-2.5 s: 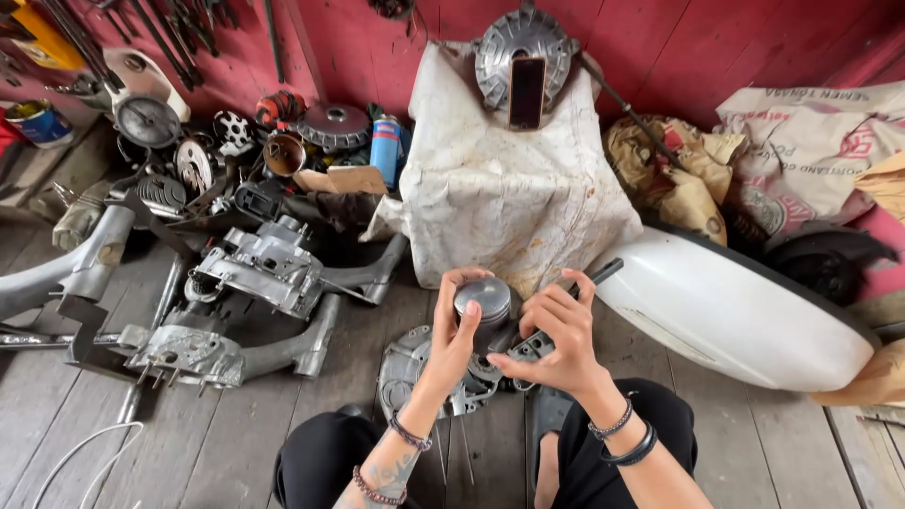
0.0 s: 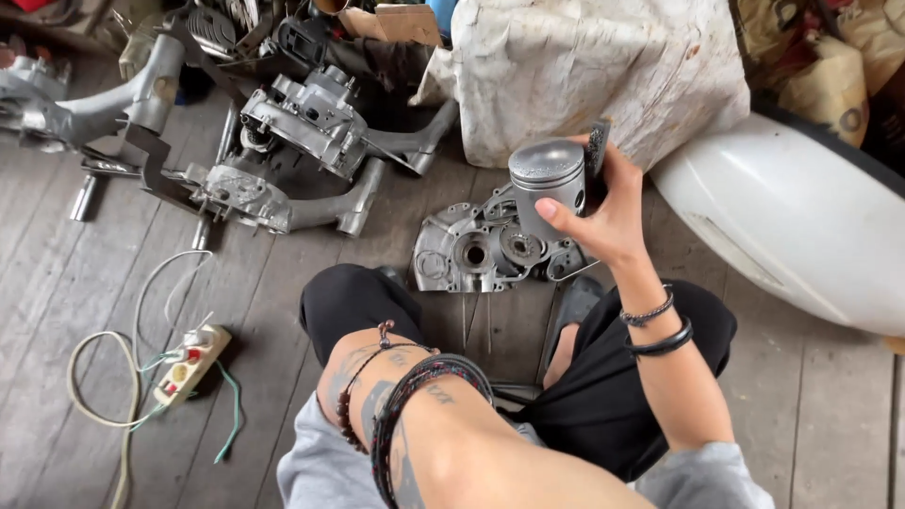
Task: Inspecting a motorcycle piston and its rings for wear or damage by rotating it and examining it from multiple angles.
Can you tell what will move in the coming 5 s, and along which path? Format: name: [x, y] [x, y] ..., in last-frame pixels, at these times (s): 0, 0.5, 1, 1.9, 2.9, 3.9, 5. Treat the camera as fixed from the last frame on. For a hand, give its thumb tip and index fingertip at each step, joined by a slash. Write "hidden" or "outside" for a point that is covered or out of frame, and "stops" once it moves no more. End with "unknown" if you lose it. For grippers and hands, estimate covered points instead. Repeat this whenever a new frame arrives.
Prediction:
silver motorcycle piston: [549, 188] [550, 184] [564, 187] [514, 191] [515, 198] [516, 200] [518, 205]
flat metal file wrapped in dark sandpaper: [595, 153] [596, 151] [615, 157] [569, 175] [559, 192] [557, 196] [561, 202]
right hand: [527, 210]/[554, 150] [534, 201]/[559, 146] [550, 200]/[576, 149] [572, 174]/[572, 169] [547, 196]/[557, 187] [543, 208]/[554, 202] [544, 211]/[556, 204]

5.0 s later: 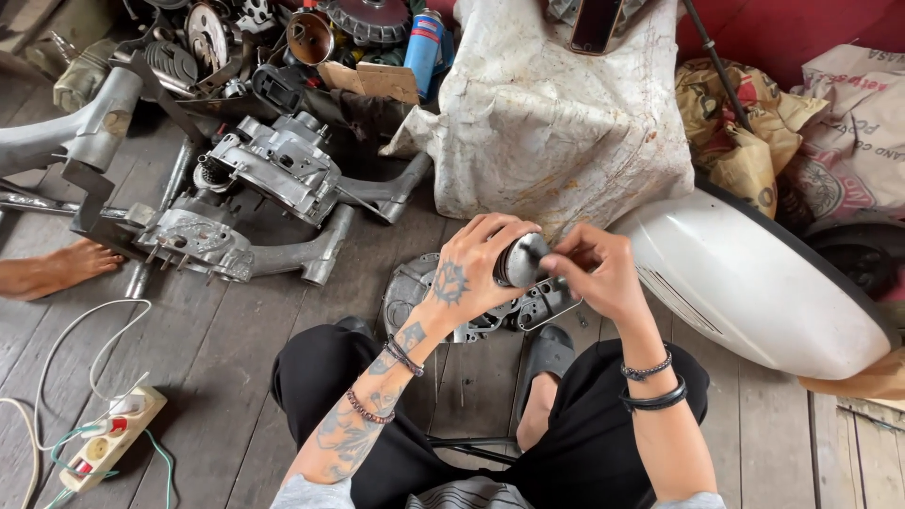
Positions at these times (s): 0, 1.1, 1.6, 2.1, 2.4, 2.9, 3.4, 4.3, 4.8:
flat metal file wrapped in dark sandpaper: [556, 257] [565, 236] [575, 243] [574, 246] [568, 252] [589, 239] [571, 252] stops
left hand: [530, 274]/[535, 230] [537, 267]/[528, 215] [527, 264]/[540, 224] [513, 269]/[539, 233] [512, 271]/[536, 236] [515, 269]/[534, 228] [526, 271]/[528, 216] stops
right hand: [540, 265]/[550, 259] [559, 235]/[563, 241] [562, 238]/[558, 230] [540, 254]/[555, 230] [535, 268]/[551, 235] [541, 254]/[564, 235] [536, 267]/[557, 245] [537, 270]/[560, 250] [537, 262]/[557, 241]

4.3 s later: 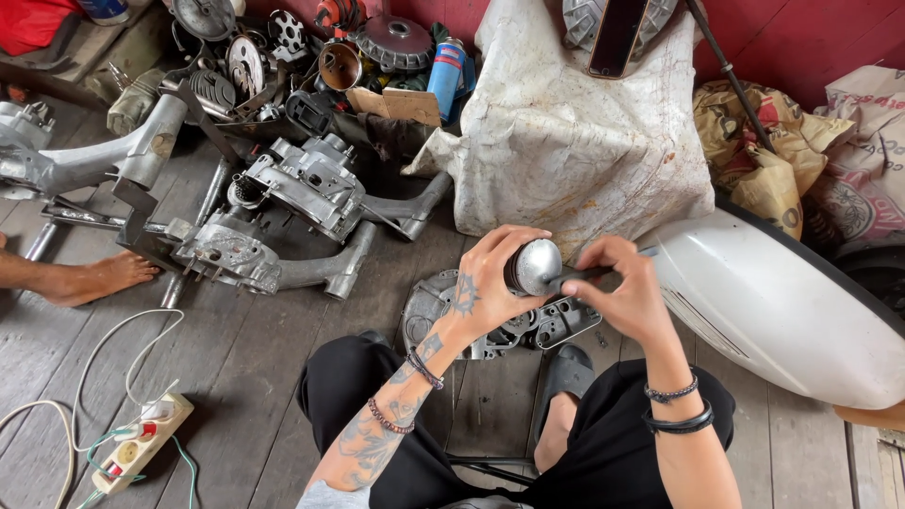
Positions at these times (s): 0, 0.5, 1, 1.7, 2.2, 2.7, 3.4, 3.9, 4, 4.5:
right hand: [556, 289]/[578, 270] [556, 282]/[576, 261] [559, 279]/[576, 262] [554, 279]/[570, 262] [544, 292]/[560, 278] [542, 292]/[562, 276] [558, 280]/[575, 262] [549, 289]/[568, 271] [549, 291]/[567, 272] [557, 277]/[577, 261]

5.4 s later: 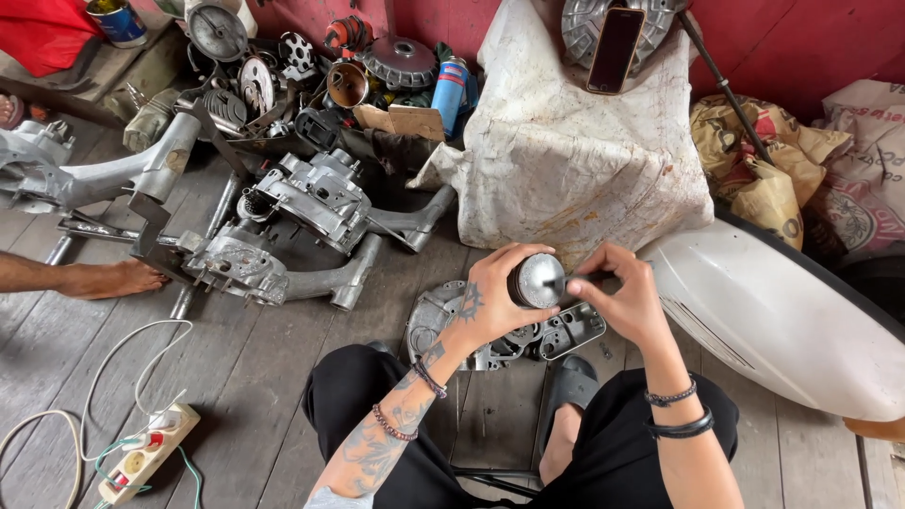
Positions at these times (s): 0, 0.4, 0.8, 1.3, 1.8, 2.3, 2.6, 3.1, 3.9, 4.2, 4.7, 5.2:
left hand: [554, 305]/[555, 248] [554, 306]/[553, 250] [555, 310]/[557, 258] [550, 310]/[555, 260] [546, 305]/[554, 259] [547, 309]/[556, 261] [545, 309]/[556, 266] [545, 311]/[556, 265] [539, 307]/[555, 268] [527, 306]/[558, 271] stops

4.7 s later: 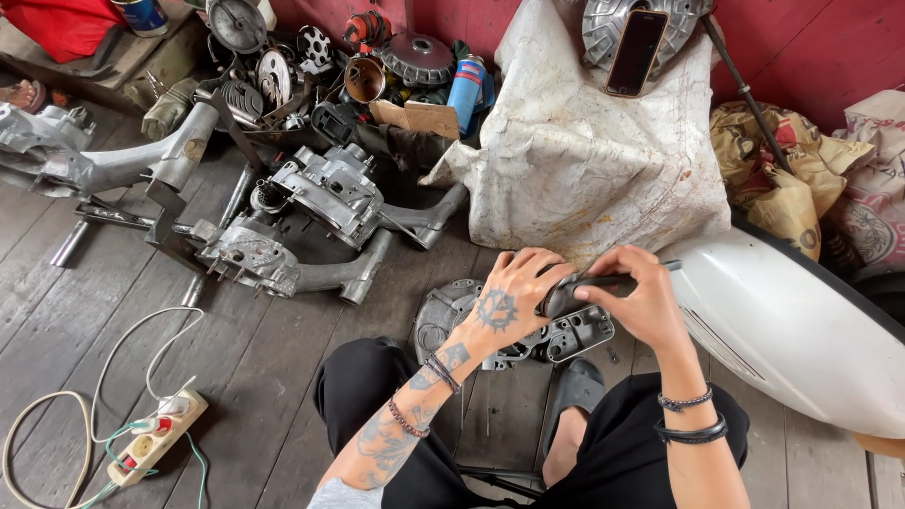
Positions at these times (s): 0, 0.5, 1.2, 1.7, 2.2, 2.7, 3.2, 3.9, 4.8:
silver motorcycle piston: [560, 296] [563, 296] [555, 290] [555, 287] [556, 286] [553, 284] [556, 285] [550, 280] [545, 274]
left hand: [542, 308]/[573, 272] [542, 309]/[572, 271] [541, 308]/[565, 265] [556, 308]/[568, 261] [568, 310]/[572, 260] [571, 309]/[570, 257] [571, 306]/[570, 257] [566, 300]/[565, 254] [556, 297]/[556, 247]
right hand: [575, 296]/[593, 277] [577, 294]/[597, 276] [552, 311]/[574, 292] [570, 290]/[590, 280] [578, 288]/[598, 281] [579, 282]/[600, 278] [580, 281]/[600, 277] [569, 291]/[590, 287] [561, 297]/[585, 291]

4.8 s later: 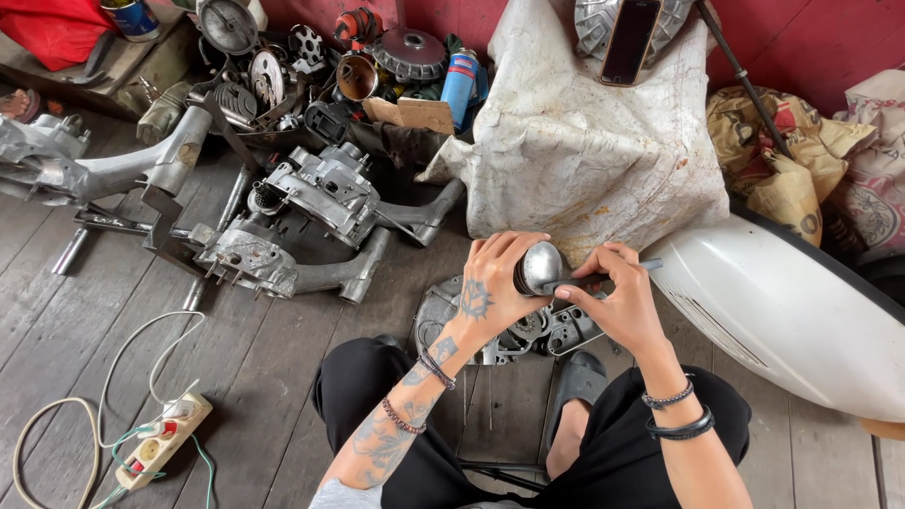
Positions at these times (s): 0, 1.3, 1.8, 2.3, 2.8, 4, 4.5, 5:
silver motorcycle piston: [537, 269] [536, 267] [542, 276] [543, 273] [531, 265] [536, 268] [532, 291] [519, 322]
flat metal file wrapped in dark sandpaper: [597, 277] [596, 277] [597, 274] [610, 268] [584, 293] [593, 279] [574, 303] [565, 330]
left hand: [549, 291]/[548, 241] [550, 288]/[545, 239] [551, 294]/[554, 248] [554, 294]/[557, 244] [538, 291]/[542, 237] [535, 254]/[528, 231] [468, 235]/[535, 203] [440, 224]/[510, 193]
right hand: [555, 291]/[579, 284] [552, 287]/[577, 277] [557, 280]/[582, 275] [570, 269]/[593, 267] [543, 287]/[565, 290] [547, 295]/[555, 259] [536, 317]/[538, 269] [523, 353]/[524, 297]

